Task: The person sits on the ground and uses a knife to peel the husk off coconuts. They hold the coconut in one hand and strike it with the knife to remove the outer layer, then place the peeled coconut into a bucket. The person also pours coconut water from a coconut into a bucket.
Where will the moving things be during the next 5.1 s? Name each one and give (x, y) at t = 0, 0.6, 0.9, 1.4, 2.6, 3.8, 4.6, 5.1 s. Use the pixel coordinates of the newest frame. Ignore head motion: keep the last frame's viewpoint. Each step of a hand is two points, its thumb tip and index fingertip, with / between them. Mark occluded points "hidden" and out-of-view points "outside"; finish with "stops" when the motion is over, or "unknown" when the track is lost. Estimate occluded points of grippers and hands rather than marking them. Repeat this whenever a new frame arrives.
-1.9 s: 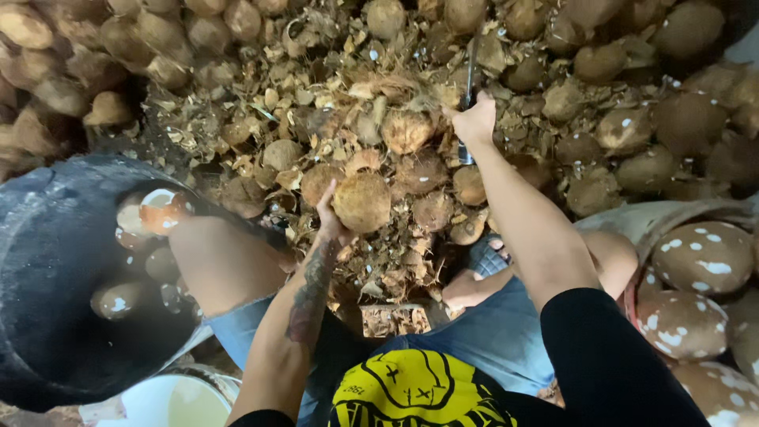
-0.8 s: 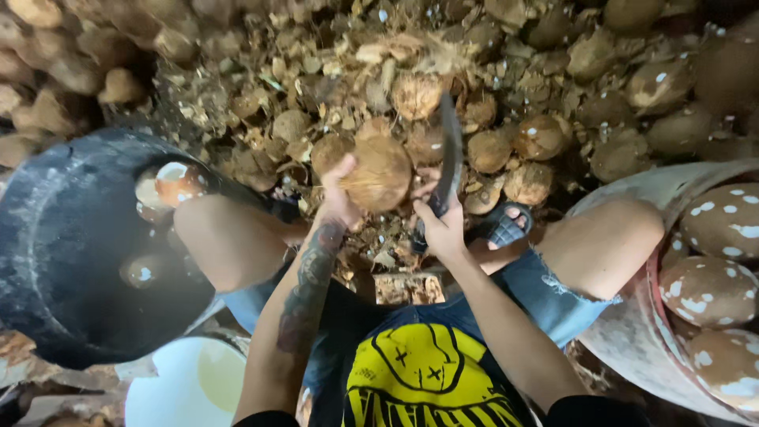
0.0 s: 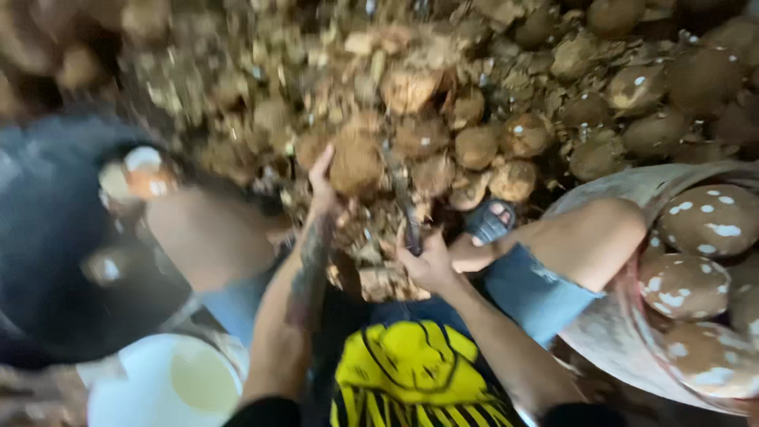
brown coconut: (356, 164) (359, 178) (364, 186) (357, 169) (358, 178) (350, 172) (356, 172) (361, 169)
curved machete with black handle: (403, 204) (437, 219) (398, 222) (487, 235) (406, 214) (399, 214) (408, 213) (415, 219)
left hand: (332, 151)/(350, 147) (338, 158)/(351, 153) (351, 165)/(355, 160) (335, 157)/(351, 156) (340, 160)/(357, 156) (327, 156)/(349, 153) (341, 154)/(361, 158) (345, 149)/(361, 150)
right hand: (401, 264)/(403, 272) (407, 274)/(411, 284) (396, 257)/(403, 267) (407, 251)/(413, 257) (400, 252)/(407, 262) (399, 248)/(405, 241) (409, 247)/(412, 240) (416, 293)/(419, 297)

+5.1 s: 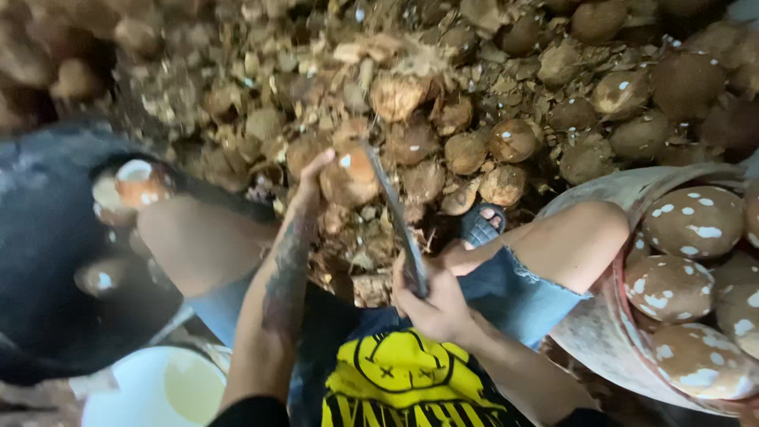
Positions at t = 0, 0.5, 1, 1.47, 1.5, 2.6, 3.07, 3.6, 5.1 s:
brown coconut: (350, 176) (335, 166) (346, 193) (344, 187) (343, 184) (345, 186) (351, 189) (349, 186) (344, 181)
curved machete with black handle: (400, 225) (393, 213) (408, 228) (521, 215) (545, 246) (403, 219) (395, 229) (492, 298) (405, 242)
left hand: (333, 155)/(350, 156) (306, 151)/(336, 150) (331, 167)/(345, 168) (326, 172)/(342, 171) (324, 169)/(341, 169) (317, 165)/(341, 163) (332, 165)/(349, 168) (327, 168)/(342, 167) (313, 163)/(337, 158)
right hand: (399, 298)/(402, 303) (400, 248)/(406, 255) (403, 252)/(404, 241) (423, 259)/(433, 264) (419, 258)/(426, 262) (398, 254)/(398, 266) (389, 266)/(396, 269) (401, 279)/(397, 280) (390, 261)/(397, 267)

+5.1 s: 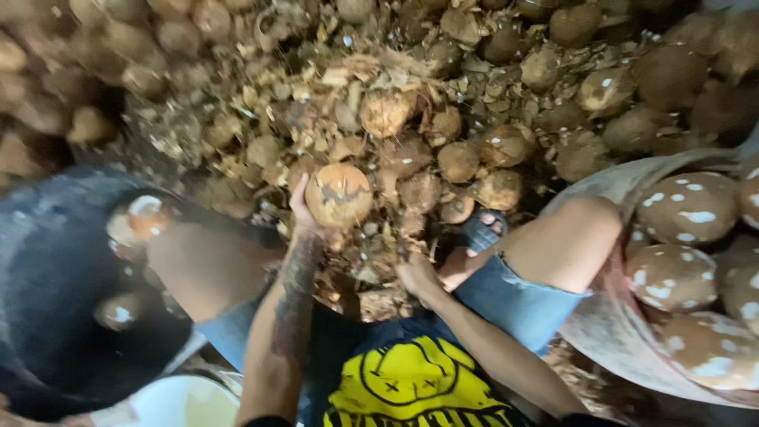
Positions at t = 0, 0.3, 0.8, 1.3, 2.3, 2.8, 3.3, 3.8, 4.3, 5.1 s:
curved machete with black handle: (403, 250) (410, 200) (400, 240) (392, 241) (399, 212) (399, 235) (393, 242) (380, 215) (458, 284) (396, 244)
left hand: (307, 180)/(330, 174) (315, 176)/(333, 175) (297, 178)/(312, 170) (315, 181)/(320, 169) (300, 186)/(318, 172) (299, 176)/(321, 167) (301, 171)/(318, 167) (310, 182)/(326, 182) (303, 180)/(325, 177) (303, 174)/(328, 170)
right hand: (390, 270)/(398, 276) (402, 247)/(404, 266) (391, 259)/(396, 254) (387, 270)/(388, 268) (385, 247)/(382, 261) (391, 255)/(396, 266) (384, 261)/(391, 266) (381, 268)/(385, 260) (385, 263)/(389, 251) (380, 269)/(387, 271)

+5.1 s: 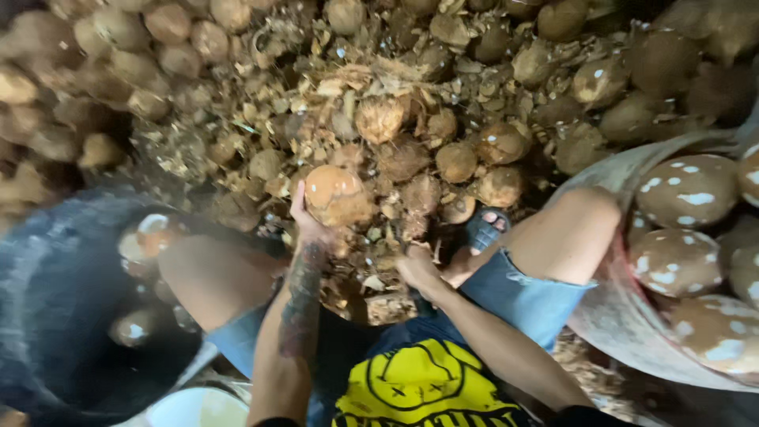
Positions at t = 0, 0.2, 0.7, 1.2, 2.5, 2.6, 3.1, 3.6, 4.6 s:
brown coconut: (337, 197) (335, 195) (331, 191) (345, 195) (340, 200) (338, 201) (343, 199) (348, 203) (310, 183)
curved machete with black handle: (401, 243) (387, 212) (383, 217) (451, 252) (403, 245) (401, 239) (422, 242) (405, 234) (390, 209)
left hand: (303, 183)/(328, 178) (308, 184)/(328, 181) (299, 183)/(321, 174) (320, 181)/(340, 181) (311, 186)/(329, 179) (303, 186)/(327, 176) (312, 190)/(333, 184) (325, 185)/(340, 186) (268, 173)/(290, 160)
right hand: (387, 270)/(394, 271) (395, 260)/(397, 260) (390, 264)/(399, 269) (390, 265)/(394, 259) (392, 271)/(402, 272) (399, 267)/(409, 274) (409, 261)/(415, 281) (403, 262)/(413, 266) (381, 235)/(386, 255)

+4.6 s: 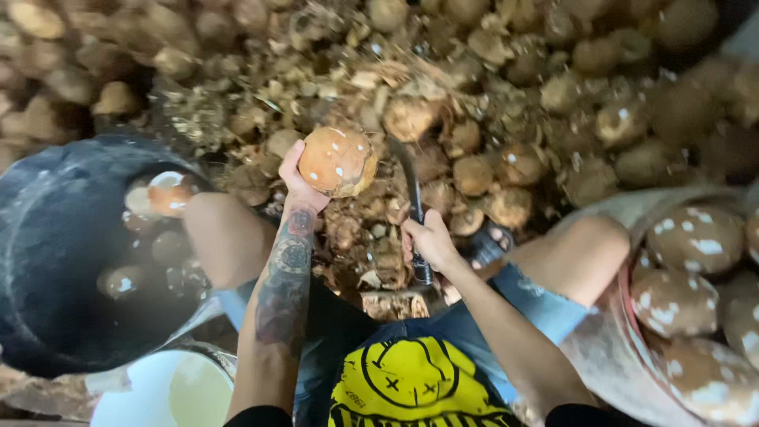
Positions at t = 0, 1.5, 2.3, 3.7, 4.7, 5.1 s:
brown coconut: (337, 161) outside outside outside stops
curved machete with black handle: (414, 202) outside (183, 410) (189, 388) stops
left hand: (299, 142)/(321, 135) outside outside outside outside outside
right hand: (400, 225)/(402, 245) (204, 426)/(217, 425) (230, 407)/(235, 407) (238, 380)/(242, 383) (229, 379)/(237, 381) (228, 379)/(239, 381)

